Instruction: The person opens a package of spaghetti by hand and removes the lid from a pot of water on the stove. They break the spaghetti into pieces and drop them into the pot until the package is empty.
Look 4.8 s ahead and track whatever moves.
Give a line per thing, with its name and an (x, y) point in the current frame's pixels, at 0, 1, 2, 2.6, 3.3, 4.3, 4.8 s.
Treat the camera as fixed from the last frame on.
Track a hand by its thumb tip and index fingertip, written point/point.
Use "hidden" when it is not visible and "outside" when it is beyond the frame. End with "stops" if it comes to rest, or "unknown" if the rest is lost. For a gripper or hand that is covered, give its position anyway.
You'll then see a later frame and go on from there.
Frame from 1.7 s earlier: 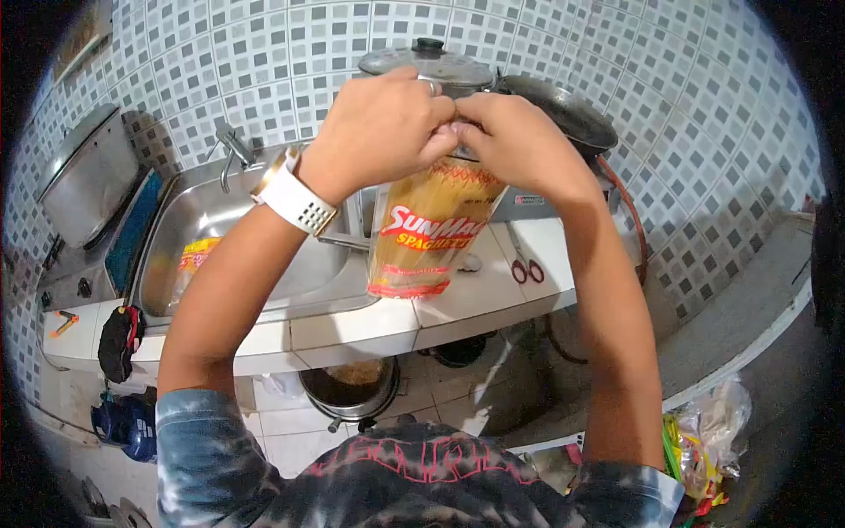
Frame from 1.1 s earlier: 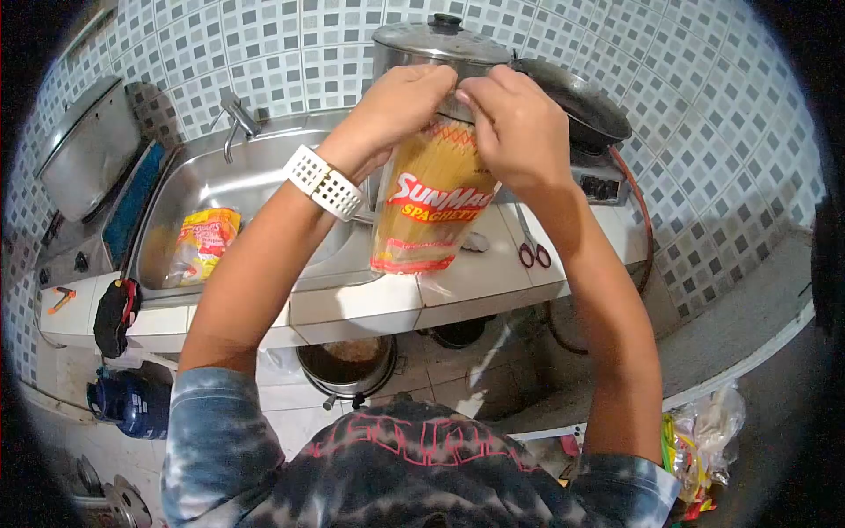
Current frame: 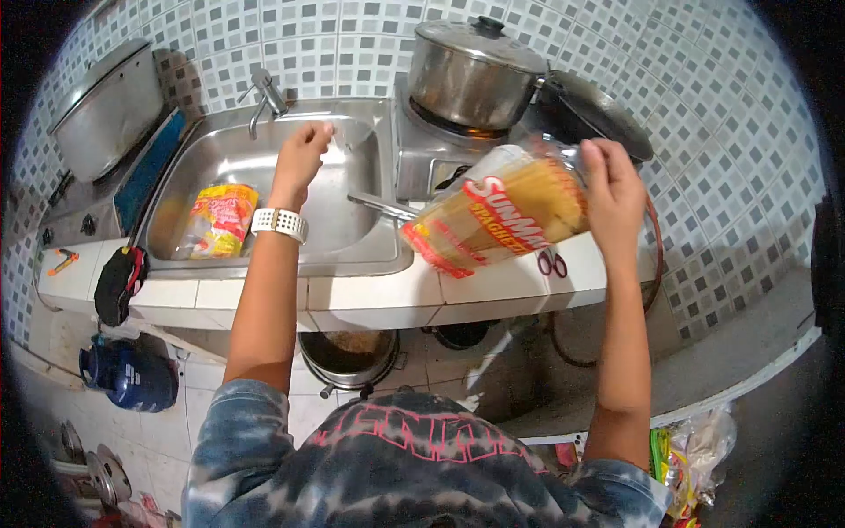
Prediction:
clear and red spaghetti package: (502, 211) (523, 296) (429, 268) (418, 259) (422, 264) stops
left hand: (331, 126)/(333, 136) (492, 285)/(509, 249) (417, 250)/(418, 230) (493, 298)/(504, 288) (454, 273)/(457, 258) (432, 243)/(426, 236) (390, 296)/(396, 286)
right hand: (587, 146)/(588, 144) (624, 331)/(615, 326) (505, 282)/(517, 257) (485, 262)/(481, 249) (479, 238)/(482, 226) (435, 217)/(440, 214) (439, 207)/(447, 208)

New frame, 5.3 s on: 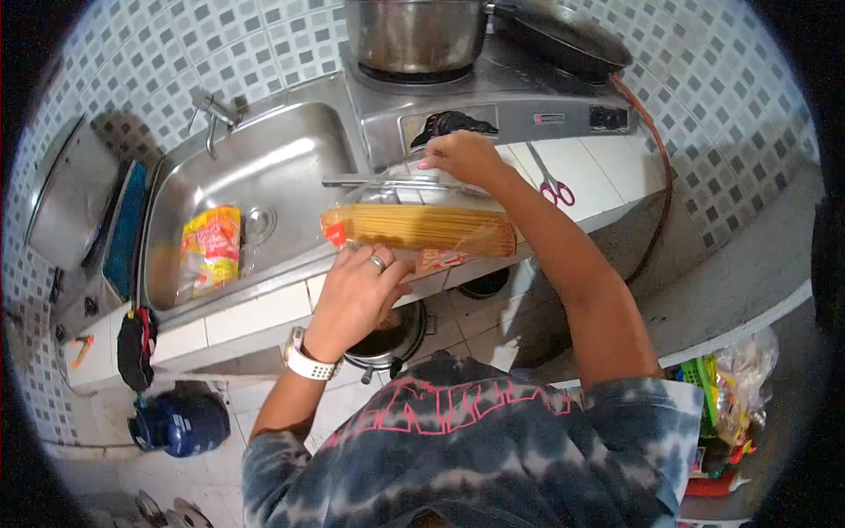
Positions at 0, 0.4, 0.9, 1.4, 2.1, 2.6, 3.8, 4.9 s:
clear and red spaghetti package: (417, 230) (433, 190) (442, 180) (446, 177) (419, 178) stops
left hand: (402, 285)/(400, 271) (449, 228)/(453, 219) (456, 195)/(452, 188) (457, 161)/(454, 157) (326, 301)/(313, 285) (345, 397)/(335, 389) (369, 412)/(356, 405) unknown
right hand: (421, 166)/(434, 160) (429, 129)/(440, 125) (496, 160)/(498, 129) (496, 173)/(513, 152) (511, 171)/(520, 134) (432, 154)/(433, 140) (461, 117)/(457, 104) unknown

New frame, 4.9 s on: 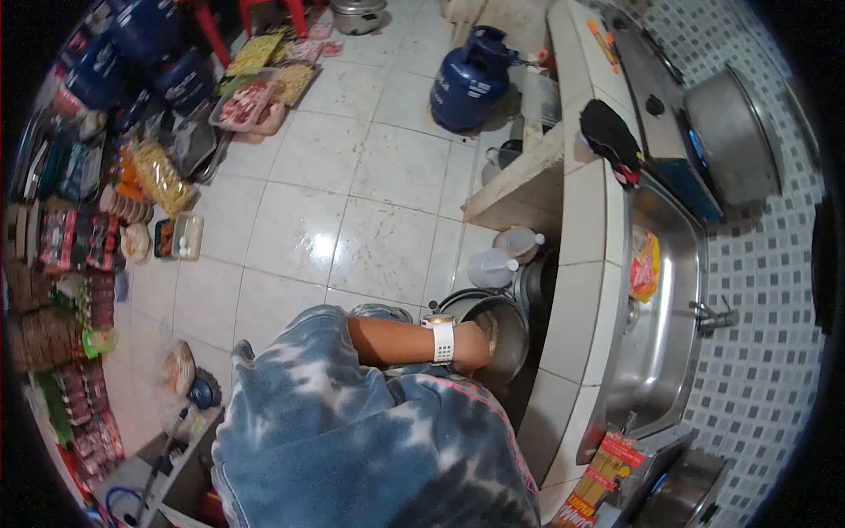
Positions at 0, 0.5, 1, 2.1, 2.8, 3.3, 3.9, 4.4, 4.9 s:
steel pot lid with black knob: (713, 502) (713, 502) (713, 502) (713, 502) (698, 510) (698, 509) hidden hidden hidden

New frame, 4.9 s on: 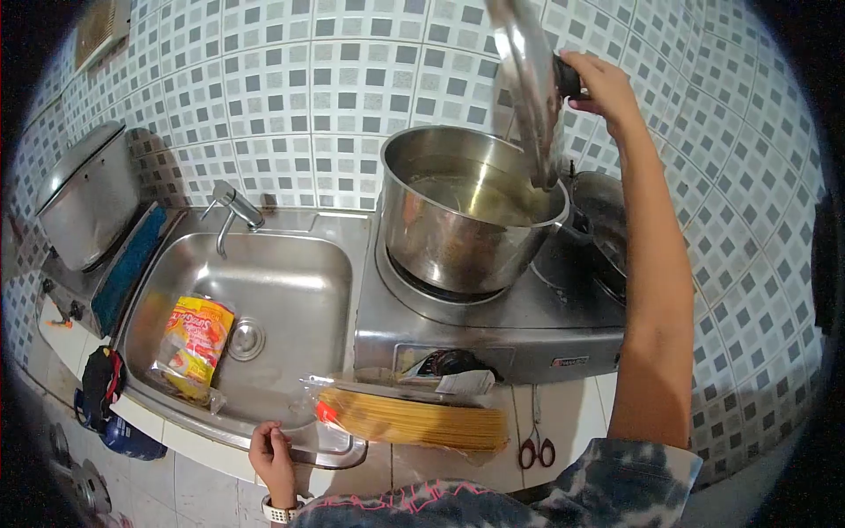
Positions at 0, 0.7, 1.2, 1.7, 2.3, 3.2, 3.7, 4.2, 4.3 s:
steel pot lid with black knob: (531, 82) (381, 128) (230, 266) (286, 327) (268, 339) (281, 340) stops
left hand: (275, 430)/(278, 426) (215, 436)/(217, 429) (228, 441)/(228, 438) (236, 448)/(232, 440) (234, 445)/(232, 437) (229, 424)/(232, 416) (316, 424)/(321, 418) (363, 439)/(373, 426) (362, 440)/(372, 427)
right hand: (564, 51)/(560, 60) (415, 49)/(432, 48) (195, 246)/(209, 216) (264, 323)/(270, 299) (250, 331)/(251, 316) (438, 446)/(435, 403) (431, 438)/(435, 410) (424, 434)/(434, 405) (422, 436)/(429, 404)

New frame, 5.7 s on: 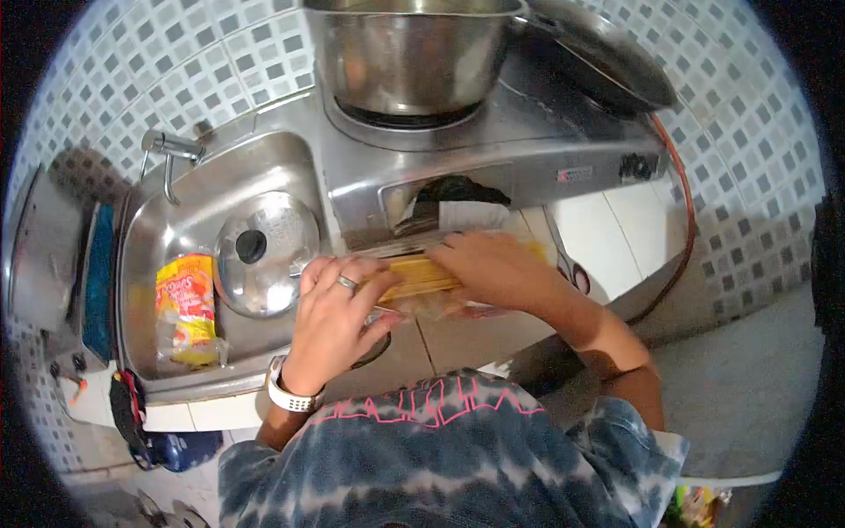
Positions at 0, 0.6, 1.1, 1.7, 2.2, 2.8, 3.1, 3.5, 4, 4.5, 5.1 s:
clear and red spaghetti package: (422, 284) (424, 276) (413, 272) (428, 271) (425, 276) (416, 279) (404, 276) (426, 275) stops
bundle of dry spaghetti: hidden hidden hidden (443, 254) (470, 218) (585, 274) (461, 256) (459, 270) (406, 281) (340, 294) (201, 153)
left hand: (393, 317)/(393, 282) (385, 325)/(399, 300) (390, 329)/(399, 308) (372, 312)/(378, 281) (336, 274)/(333, 246) (296, 283)/(287, 251) (291, 309)/(283, 283) (352, 347)/(304, 259) (442, 345)/(405, 223) (391, 307)/(371, 311) unknown
right hand: (448, 293)/(438, 256) (419, 291)/(427, 260) (419, 296)/(421, 257) (440, 270)/(438, 249) (483, 227)/(473, 204) (579, 244)/(574, 205) (371, 335)/(376, 319) (382, 330)/(381, 316) (365, 343)/(353, 299) (352, 366)/(345, 318) (271, 206)/(276, 167)

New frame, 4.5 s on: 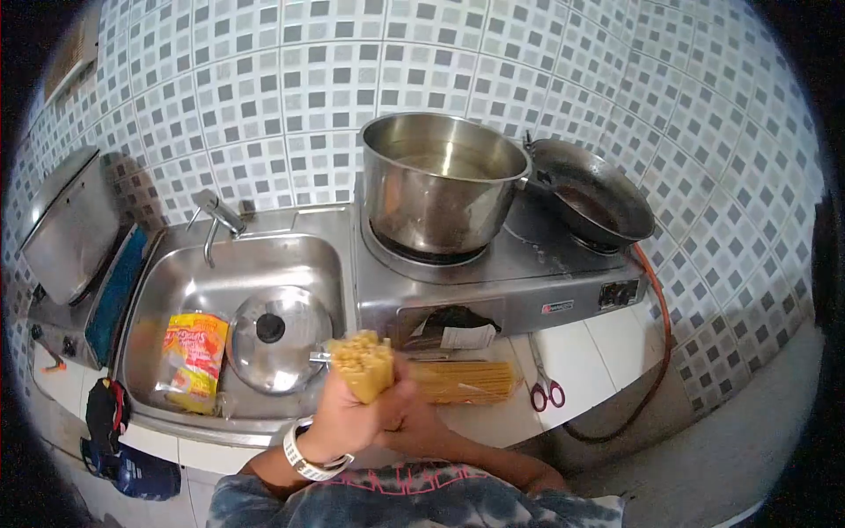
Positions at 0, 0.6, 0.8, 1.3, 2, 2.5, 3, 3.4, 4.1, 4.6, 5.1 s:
bundle of dry spaghetti: (367, 376) (319, 261) (395, 250) (408, 230) (390, 303) (393, 306) (390, 314) (390, 321) (388, 325) (389, 322) (447, 130)
left hand: (409, 384)/(396, 384) (197, 176)/(207, 186) (235, 158)/(238, 163) (396, 232)/(392, 212) (374, 303)/(367, 292) (385, 312)/(376, 297) (381, 315)/(373, 306) (382, 317)/(374, 309) (377, 323)/(373, 313) (380, 321)/(374, 307) (330, 258)/(318, 269)
right hand: (360, 435)/(358, 399) (345, 305)/(348, 280) (404, 270)/(403, 252) (417, 231)/(421, 227) (402, 308)/(408, 293) (407, 314)/(413, 304) (405, 319)/(411, 307) (407, 322)/(413, 311) (404, 324)/(410, 314) (405, 330)/(410, 317) (422, 144)/(437, 135)

